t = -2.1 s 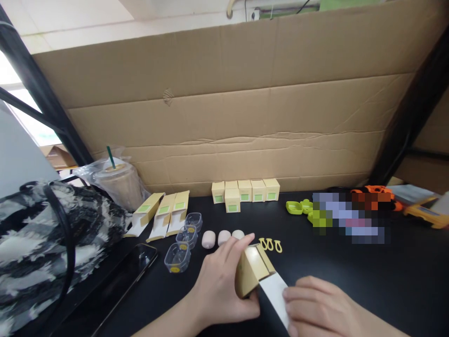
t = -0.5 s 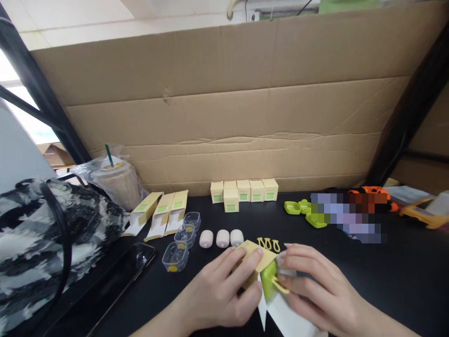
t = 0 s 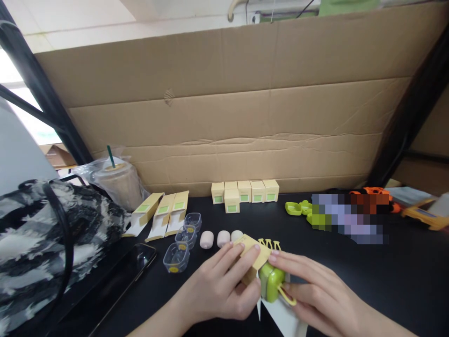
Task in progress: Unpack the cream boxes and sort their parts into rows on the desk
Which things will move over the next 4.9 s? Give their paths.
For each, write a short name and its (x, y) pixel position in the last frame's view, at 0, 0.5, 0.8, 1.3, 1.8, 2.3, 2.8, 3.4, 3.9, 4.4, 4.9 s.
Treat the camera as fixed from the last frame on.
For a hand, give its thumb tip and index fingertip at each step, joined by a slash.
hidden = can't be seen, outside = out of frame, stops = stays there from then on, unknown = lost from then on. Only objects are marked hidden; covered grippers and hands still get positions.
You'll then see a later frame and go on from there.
cream cardboard box: (253, 258) (250, 245) (240, 241) (247, 242) (251, 246) (254, 253) (259, 257) (259, 271) (261, 259) (260, 271) (280, 246)
green plastic lid: (272, 281) (301, 243) (288, 259) (285, 272) stops
clear plastic cup: hidden (283, 241) (285, 272) hidden hidden hidden hidden hidden hidden hidden (286, 293)
yellow plastic loop: (286, 295) (317, 245) (295, 253) hidden hidden hidden hidden hidden hidden hidden hidden
left hand: (245, 274)/(251, 285) (234, 256)/(244, 254) (239, 244)/(221, 217) (247, 248)/(237, 227) (251, 255)/(239, 240) (248, 247)/(243, 239) (253, 251)/(243, 238) (257, 254)/(247, 234) (257, 256)/(263, 244) (265, 272)/(268, 256) (264, 315)/(279, 274)
right hand: (291, 295)/(285, 294) (311, 247)/(314, 251) (293, 252)/(297, 256) (284, 285)/(265, 277) (304, 306)/(266, 287) (301, 309)/(273, 299) (300, 304)/(269, 293) (295, 320)/(269, 308) (304, 306)/(271, 294) (300, 302)/(271, 292) (308, 266)/(282, 253)

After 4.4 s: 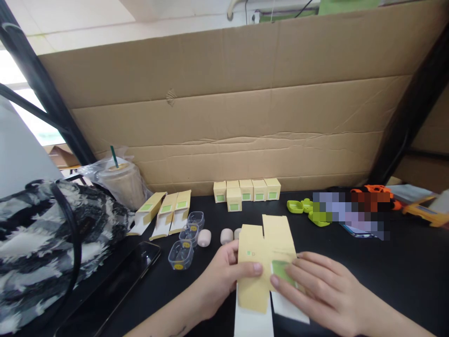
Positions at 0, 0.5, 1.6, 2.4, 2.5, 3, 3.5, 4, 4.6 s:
cream cardboard box: (265, 265) (284, 240) (173, 197) stops
green plastic lid: (290, 265) (290, 265) (290, 265) (290, 267) (289, 268) (275, 276) (277, 272) (294, 251) (294, 259)
clear plastic cup: hidden (289, 287) (289, 287) (283, 283) (281, 283) (276, 292) (277, 290) (249, 241) (212, 216)
yellow plastic loop: hidden hidden (289, 267) (288, 261) (286, 262) (280, 270) (281, 264) (299, 238) (297, 246)
left hand: (269, 267)/(272, 252) (269, 307)/(283, 268) (163, 206)/(167, 206) (203, 209)/(205, 192) (237, 240)/(242, 226) (280, 304)/(272, 266) (281, 306)/(273, 265) (245, 256)/(251, 227) (212, 226)/(217, 210)
right hand: (304, 295)/(275, 286) (311, 261)/(285, 249) (318, 279)/(297, 279) (289, 283)/(277, 258) (286, 285)/(276, 262) (277, 273)/(273, 277) (281, 266)/(275, 268) (295, 240)/(289, 241) (293, 248)/(287, 250)

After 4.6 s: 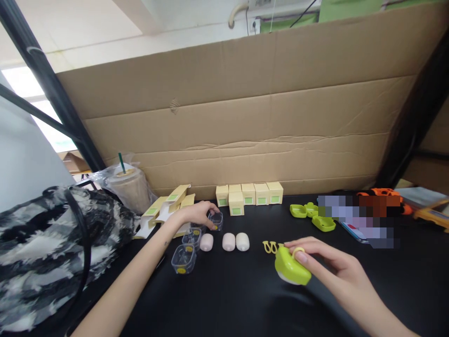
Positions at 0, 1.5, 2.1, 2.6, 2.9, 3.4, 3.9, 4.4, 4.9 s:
green plastic lid: (292, 266) (274, 265) (277, 277) (276, 273) (278, 274) (286, 255) (284, 264) (283, 269) (282, 269)
white rounded pod: (287, 277) (265, 272) (270, 283) (271, 281) (271, 282) (226, 231) (217, 237) stops
yellow plastic loop: (298, 253) (282, 254) hidden hidden hidden hidden hidden hidden hidden
left hand: (215, 230)/(220, 214) (264, 254)/(271, 263) (288, 299)/(265, 271) (286, 287)/(268, 273) (286, 290)/(268, 274) (229, 243)/(227, 226) (218, 242)/(219, 234) stops
right hand: (295, 255)/(289, 256) (286, 263)/(276, 251) (287, 295)/(273, 267) (291, 296)/(270, 265) (288, 297)/(268, 259) (287, 266)/(285, 242) (285, 276)/(281, 249) (284, 282)/(279, 252) (283, 282)/(279, 251)

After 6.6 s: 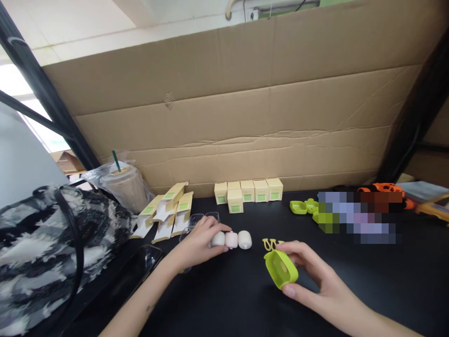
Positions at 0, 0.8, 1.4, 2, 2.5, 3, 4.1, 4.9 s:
green plastic lid: (281, 269) (281, 268) (281, 268) (275, 280) (267, 276) (269, 286) (287, 325) (280, 319)
yellow plastic loop: hidden hidden hidden (284, 272) (277, 272) (280, 284) (287, 231) (287, 246)
left hand: (226, 247)/(230, 233) (231, 250)/(230, 238) (190, 264)/(192, 248) (278, 280)/(272, 278) (279, 284)/(269, 278) (280, 294)/(273, 287) (287, 229)/(286, 226) (289, 233)/(289, 228)
right hand: (283, 282)/(277, 251) (283, 281)/(277, 250) (282, 281)/(277, 250) (280, 298)/(269, 266) (277, 276)/(277, 273) (273, 292)/(278, 290) outside/(284, 313) outside/(261, 297)

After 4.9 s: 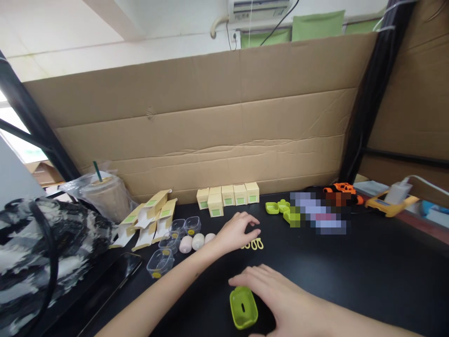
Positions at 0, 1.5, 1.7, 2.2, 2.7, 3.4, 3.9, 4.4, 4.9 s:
green plastic lid: (243, 307) (272, 217) stops
cream cardboard box: (215, 206) (214, 208) (214, 207) (235, 243) (234, 254) (224, 252) (228, 243) (227, 241) (223, 237)
left hand: (259, 232)/(260, 227) (247, 300)/(249, 283) (243, 293)/(247, 281) (229, 259)/(223, 231) (224, 262)/(231, 239) (226, 261)/(225, 241) (218, 252)/(225, 256) (218, 252)/(224, 259) (214, 247)/(219, 256)
right hand: outside/(230, 290) (215, 210)/(212, 202) (214, 214)/(211, 205) (249, 249)/(239, 233) (248, 258)/(241, 243) (245, 294)/(240, 287) (244, 264)/(238, 254) (249, 257)/(243, 256) (248, 266)/(245, 269)

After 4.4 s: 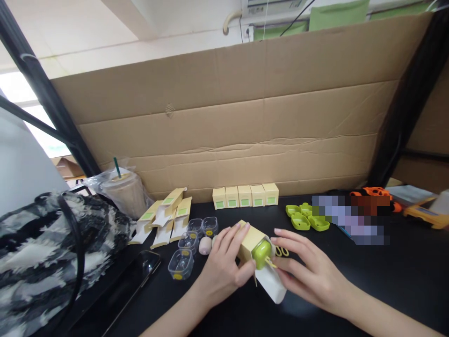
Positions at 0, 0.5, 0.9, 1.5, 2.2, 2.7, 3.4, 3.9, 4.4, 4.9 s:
cream cardboard box: (253, 245) (249, 241) (250, 241) (249, 242) (241, 237) (242, 242) (252, 251) (256, 256) stops
clear case with green lid: (262, 254) (261, 261) (264, 263) (264, 266) (267, 242) (293, 273) (290, 264) hidden hidden hidden
left hand: (244, 256)/(250, 265) (239, 251)/(245, 261) (243, 255)/(254, 262) (240, 257)/(258, 264) (226, 243)/(243, 234) (235, 248)/(232, 237) (253, 270)/(240, 237) (251, 245)/(258, 242) (253, 246)/(264, 250) (252, 245)/(261, 249)
right hand: (280, 265)/(272, 264) (281, 276)/(275, 278) (279, 275)/(277, 282) (282, 278)/(273, 283) (284, 243)/(290, 253) (293, 253)/(304, 260) (295, 247)/(280, 233) (281, 273)/(265, 278) (285, 271)/(267, 270) (285, 268)/(268, 265)

